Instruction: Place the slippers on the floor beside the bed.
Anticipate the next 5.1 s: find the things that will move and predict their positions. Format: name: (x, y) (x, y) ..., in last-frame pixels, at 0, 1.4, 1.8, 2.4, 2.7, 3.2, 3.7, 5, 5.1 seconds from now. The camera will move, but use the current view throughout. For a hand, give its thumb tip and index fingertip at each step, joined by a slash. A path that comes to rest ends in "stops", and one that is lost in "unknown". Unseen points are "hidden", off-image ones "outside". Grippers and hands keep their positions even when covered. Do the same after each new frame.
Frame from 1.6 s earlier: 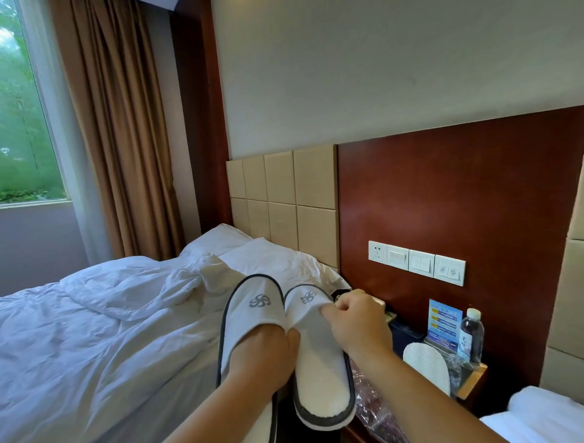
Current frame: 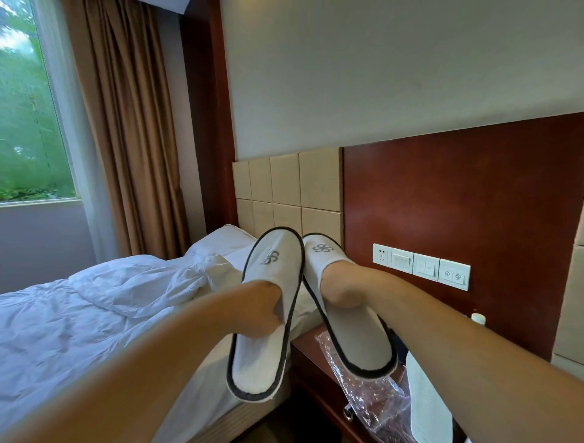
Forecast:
white slipper with black trim: (268, 312) (263, 258) (266, 266) (262, 272) (275, 298) (295, 315) (289, 325) (185, 354) (175, 363)
white slipper with black trim: (347, 306) (327, 250) (326, 260) (321, 267) (327, 272) (296, 249) (285, 256) (168, 306) (157, 317)
left hand: (275, 316)/(268, 320) (275, 267)/(267, 267) (282, 271)/(275, 280) (269, 291)/(277, 292) (280, 303)/(294, 297) (207, 231)/(222, 248) (188, 258)/(211, 268) (144, 364)/(161, 316) (146, 369)/(162, 321)
right hand: (326, 288)/(320, 258) (324, 270)/(332, 269) (312, 271)/(313, 284) (270, 277)/(304, 300) (292, 275)/(293, 281) (287, 274)/(270, 268) (278, 272)/(261, 277) (172, 327)/(166, 344) (164, 336)/(165, 349)

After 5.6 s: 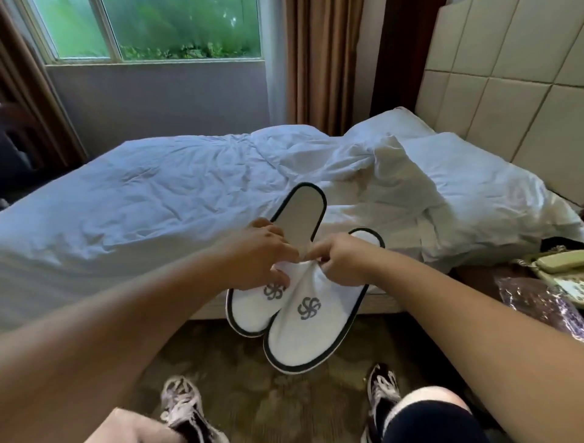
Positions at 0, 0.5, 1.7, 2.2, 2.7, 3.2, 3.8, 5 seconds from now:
white slipper with black trim: (324, 300) (301, 311) (303, 371) stops
white slipper with black trim: (278, 258) (258, 305) (260, 371) stops
left hand: (295, 279)/(296, 265) (263, 310)/(267, 294) (262, 369)/(264, 358) (271, 360)/(268, 351) (249, 398)/(258, 394) (241, 398)/(260, 397) (241, 403)/(259, 402) (244, 399)/(262, 400)
right hand: (321, 261)/(299, 266) (290, 311)/(273, 290) (300, 371)/(293, 356) (294, 367)/(293, 355) (249, 327)/(262, 333) (246, 329)/(261, 332) (245, 327)/(259, 332) (244, 327)/(258, 329)

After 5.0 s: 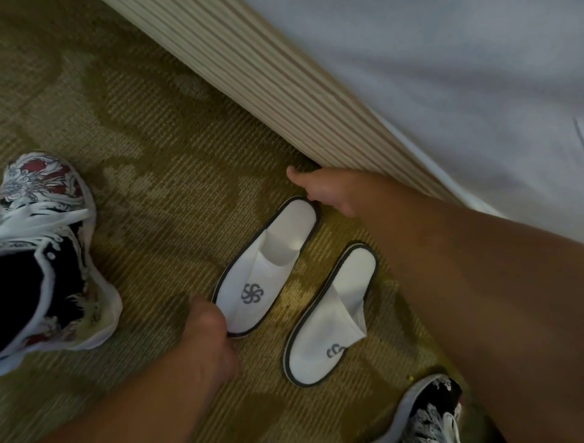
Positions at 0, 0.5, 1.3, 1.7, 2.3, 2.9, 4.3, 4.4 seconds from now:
white slipper with black trim: (332, 315) (332, 315) (316, 308) (310, 304) (307, 296) stops
left hand: (209, 296)/(242, 306) (244, 327)/(260, 351) (253, 322)/(285, 349) (244, 320)/(274, 349) (244, 319)/(273, 348) (244, 317)/(275, 344) (237, 315)/(271, 341) (236, 312)/(271, 333)
right hand: (283, 164)/(303, 179) (323, 196)/(341, 210) (342, 214)/(358, 225) (332, 206)/(346, 220) (316, 193)/(335, 204) (315, 183)/(332, 198) stops

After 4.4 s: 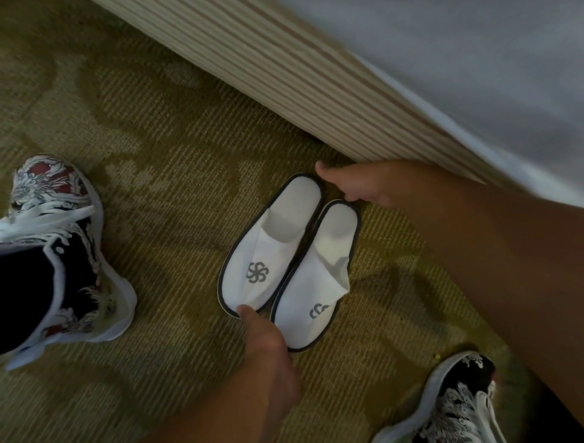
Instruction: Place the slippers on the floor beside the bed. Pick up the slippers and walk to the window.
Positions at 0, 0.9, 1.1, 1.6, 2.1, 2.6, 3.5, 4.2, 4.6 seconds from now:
left hand: (246, 297)/(285, 317) (198, 295)/(223, 306) (188, 289)/(216, 299) (187, 276)/(227, 277) unknown
right hand: (312, 160)/(338, 174) (276, 125)/(298, 143) (270, 133)/(295, 149) (277, 137)/(302, 152) unknown

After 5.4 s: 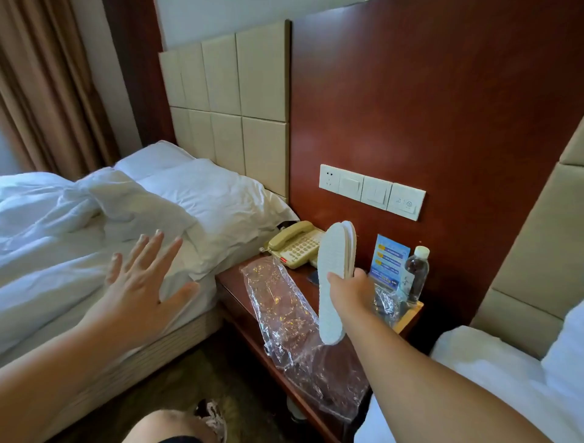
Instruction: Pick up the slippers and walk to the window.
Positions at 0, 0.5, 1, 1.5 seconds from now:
all-white slipper with logo: (332, 283) (9, 184) hidden hidden
all-white slipper with logo: (349, 269) (190, 187) outside outside
left hand: (196, 278)/(180, 233) (119, 246)/(95, 186) outside outside
right hand: (331, 273)/(344, 276) (163, 195)/(187, 183) outside outside

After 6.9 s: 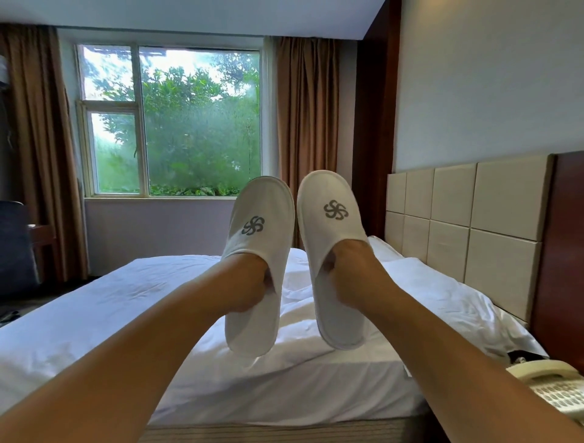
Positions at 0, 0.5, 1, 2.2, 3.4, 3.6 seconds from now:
all-white slipper with logo: (258, 266) (263, 267) (268, 268) (285, 272) (280, 336) (270, 341)
all-white slipper with logo: (334, 258) (332, 259) (332, 267) (350, 272) (320, 276) (312, 277)
right hand: (328, 267)/(327, 259) (325, 277)/(321, 279) (312, 286)/(311, 281) (308, 280)/(316, 264) (297, 300)/(287, 283) (280, 303)/(277, 297)

